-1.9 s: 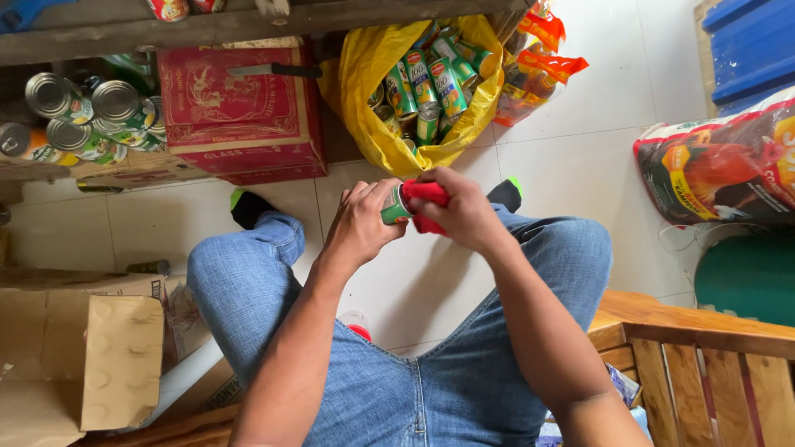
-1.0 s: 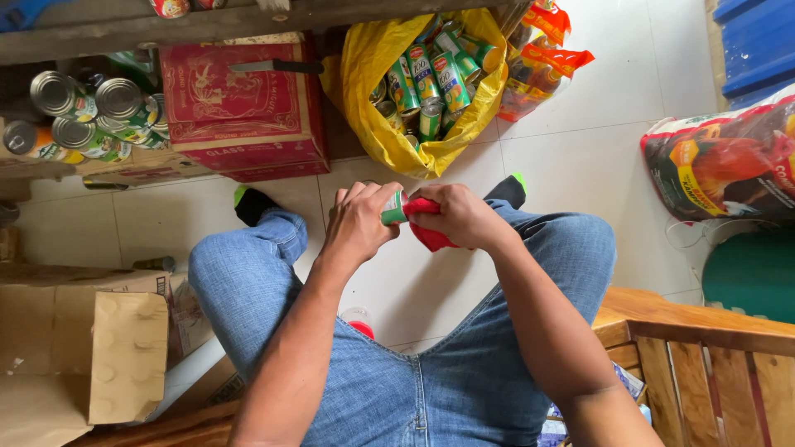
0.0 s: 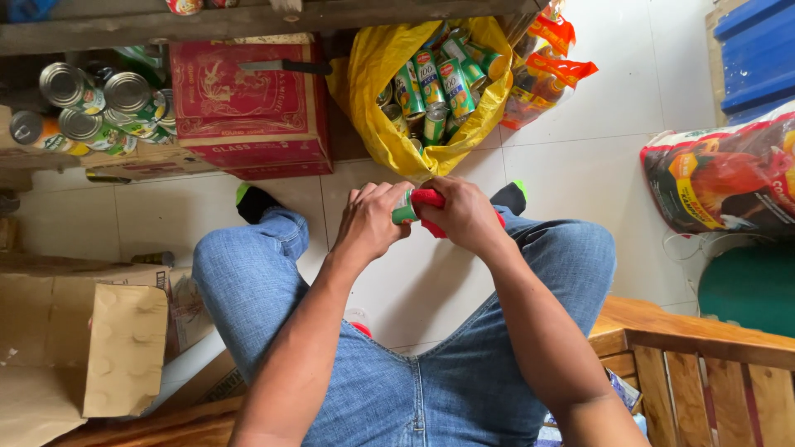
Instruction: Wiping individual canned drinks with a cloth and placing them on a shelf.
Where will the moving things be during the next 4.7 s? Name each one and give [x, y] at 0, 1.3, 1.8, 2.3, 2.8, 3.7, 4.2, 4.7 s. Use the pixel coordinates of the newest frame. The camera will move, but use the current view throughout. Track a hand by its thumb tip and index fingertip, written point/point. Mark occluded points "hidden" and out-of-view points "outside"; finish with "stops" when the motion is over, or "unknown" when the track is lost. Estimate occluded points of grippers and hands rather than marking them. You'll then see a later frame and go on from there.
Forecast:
green Del Monte juice can: [393, 207] [396, 199] [386, 203] [388, 208] [388, 198] [395, 207] [369, 182] [366, 184]
red cloth: [432, 210] [429, 215] [425, 213] [432, 222] [429, 216] [437, 218] [448, 206] [411, 199]
left hand: [411, 227]/[411, 188] [413, 220]/[409, 176] [406, 221]/[401, 181] [405, 224]/[408, 186] [406, 215]/[402, 175] [407, 226]/[410, 186] [344, 150]/[353, 172] [347, 156]/[358, 179]
right hand: [422, 211]/[423, 194] [421, 180]/[422, 175] [412, 206]/[410, 182] [421, 208]/[416, 190] [416, 197]/[413, 185] [425, 205]/[416, 191] [438, 186]/[442, 159] [406, 192]/[405, 177]

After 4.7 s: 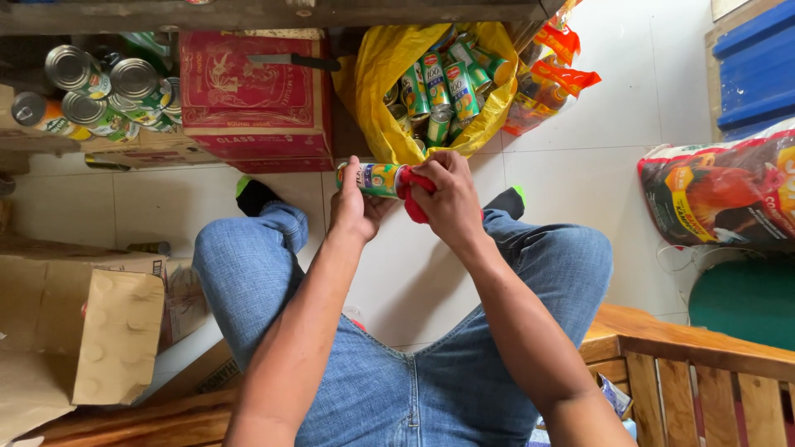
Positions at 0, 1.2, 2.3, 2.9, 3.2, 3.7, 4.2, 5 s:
green Del Monte juice can: [371, 179] [374, 173] [375, 165] [390, 157] [423, 185] [436, 153] outside hidden
red cloth: [416, 195] [420, 215] [426, 203] [454, 148] [448, 161] [412, 101] outside hidden
left hand: [353, 151]/[363, 174] [350, 148]/[360, 163] [355, 143]/[346, 147] [365, 132]/[382, 133] [415, 170]/[419, 164] [410, 133]/[418, 102] outside unknown
right hand: [412, 188]/[411, 173] [411, 198]/[409, 183] [414, 175]/[416, 168] [448, 120]/[451, 112] [445, 138]/[439, 127] [420, 187]/[446, 102] [638, 57]/outside unknown

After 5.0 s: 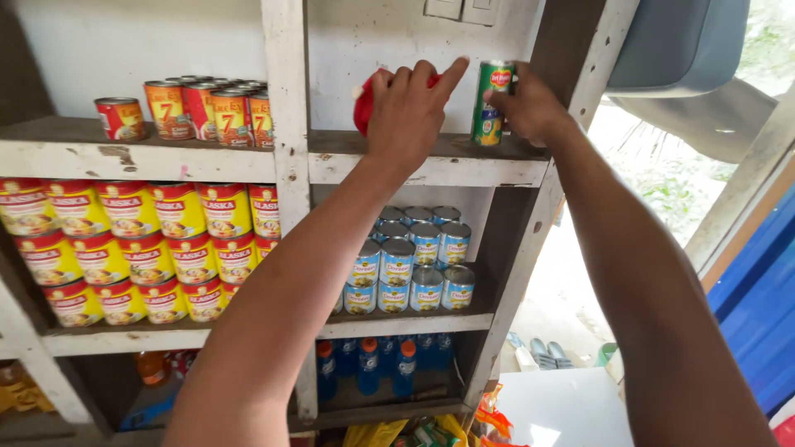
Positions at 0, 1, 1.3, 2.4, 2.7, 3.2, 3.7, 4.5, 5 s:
green Del Monte juice can: [492, 103] [483, 108] [480, 107] [480, 119] [475, 127] [475, 127] [478, 125] [481, 114] [486, 127]
red cloth: [373, 104] [390, 131] [388, 134] [390, 146] [392, 148] [391, 147] [393, 145] [390, 144] [398, 148]
left hand: [427, 101]/[458, 58] [440, 131]/[448, 123] [438, 130]/[447, 120] [436, 139]/[442, 125] [438, 148]/[443, 134] [436, 152]/[441, 138] [441, 139]/[445, 128] [438, 135]/[440, 126] [445, 136]/[448, 134]
right hand: [487, 96]/[501, 73] [476, 136]/[482, 127] [476, 134]/[484, 129] [482, 132]/[487, 130] [472, 120]/[454, 104] [488, 125]/[474, 95] [489, 105]/[483, 83] [458, 127]/[447, 120] [460, 125]/[456, 118]

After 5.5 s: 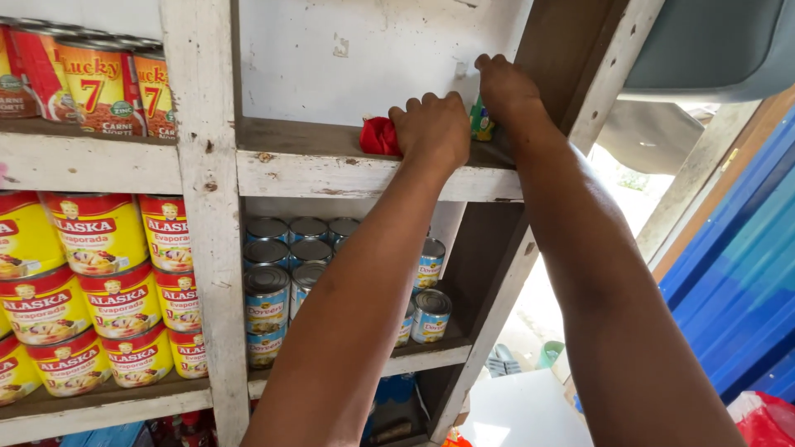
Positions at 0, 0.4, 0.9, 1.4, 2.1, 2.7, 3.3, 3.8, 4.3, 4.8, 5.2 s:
green Del Monte juice can: [484, 112] [483, 110] [497, 125] hidden hidden hidden hidden hidden hidden hidden hidden
red cloth: [383, 137] [380, 134] [450, 120] outside outside outside outside outside outside outside outside
left hand: [446, 144]/[446, 122] [444, 139]/[444, 114] [444, 109]/[454, 73] outside outside outside outside outside outside outside outside
right hand: [493, 85]/[482, 65] [497, 87]/[480, 55] [547, 271]/[523, 257] outside outside outside outside outside outside outside outside

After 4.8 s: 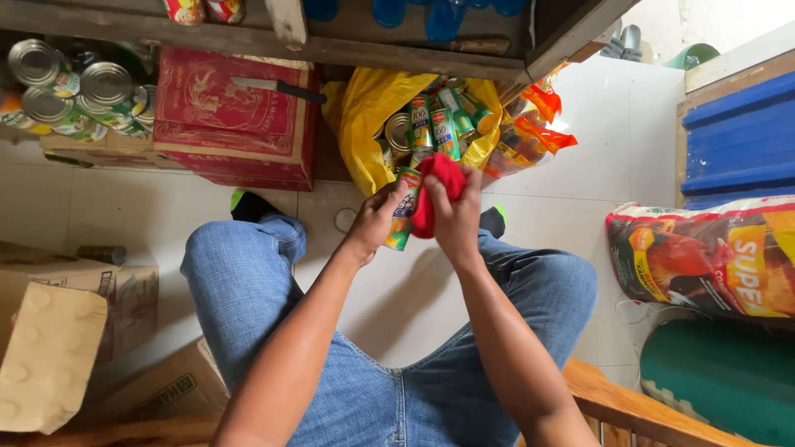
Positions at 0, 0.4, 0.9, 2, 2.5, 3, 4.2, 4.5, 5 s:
red cloth: [436, 192] [427, 215] [424, 217] [419, 195] [440, 181] [428, 182] [428, 220] [428, 217] [439, 206]
green Del Monte juice can: [402, 210] [366, 179] [409, 211] [389, 193] [393, 201] [377, 187] [391, 203] [388, 201] [370, 193]
left hand: [406, 179]/[414, 182] [352, 151]/[372, 162] [404, 179]/[419, 195] [370, 164]/[407, 181] [377, 172]/[395, 182] [395, 188]/[384, 172] [418, 210]/[406, 183] [408, 198]/[401, 178] [369, 163]/[376, 168]
right hand: [422, 182]/[448, 172] [424, 194]/[437, 185] [424, 207]/[425, 196] [449, 175]/[424, 181] [453, 177]/[455, 177] [439, 192]/[438, 182] [450, 204]/[442, 197] [438, 194]/[430, 182] [456, 175]/[454, 180]

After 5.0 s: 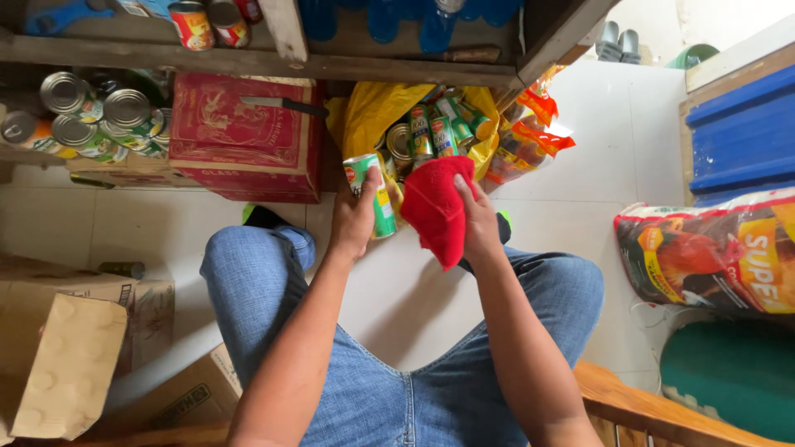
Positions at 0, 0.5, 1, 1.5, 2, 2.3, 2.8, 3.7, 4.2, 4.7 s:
red cloth: [437, 207] [403, 222] [407, 226] [411, 216] [416, 213] [408, 227] [401, 233] [420, 221] [424, 224] [428, 218]
green Del Monte juice can: [370, 196] [387, 193] [395, 193] [400, 200] [400, 208] [386, 191] [395, 191] [402, 202] [397, 196] [405, 201]
left hand: [368, 168]/[376, 173] [384, 179]/[382, 176] [390, 177]/[393, 182] [393, 185]/[398, 186] [389, 180]/[405, 202] [376, 169]/[389, 185] [380, 166]/[398, 182] [393, 170]/[410, 184] [386, 168]/[402, 181] [390, 170]/[402, 173]
right hand: [452, 177]/[451, 182] [404, 209]/[410, 201] [400, 207]/[417, 200] [399, 198]/[420, 185] [403, 197]/[424, 185] [395, 209]/[413, 178] [392, 218]/[399, 198] [404, 210]/[423, 187] [409, 212]/[428, 188] [416, 208]/[436, 183]

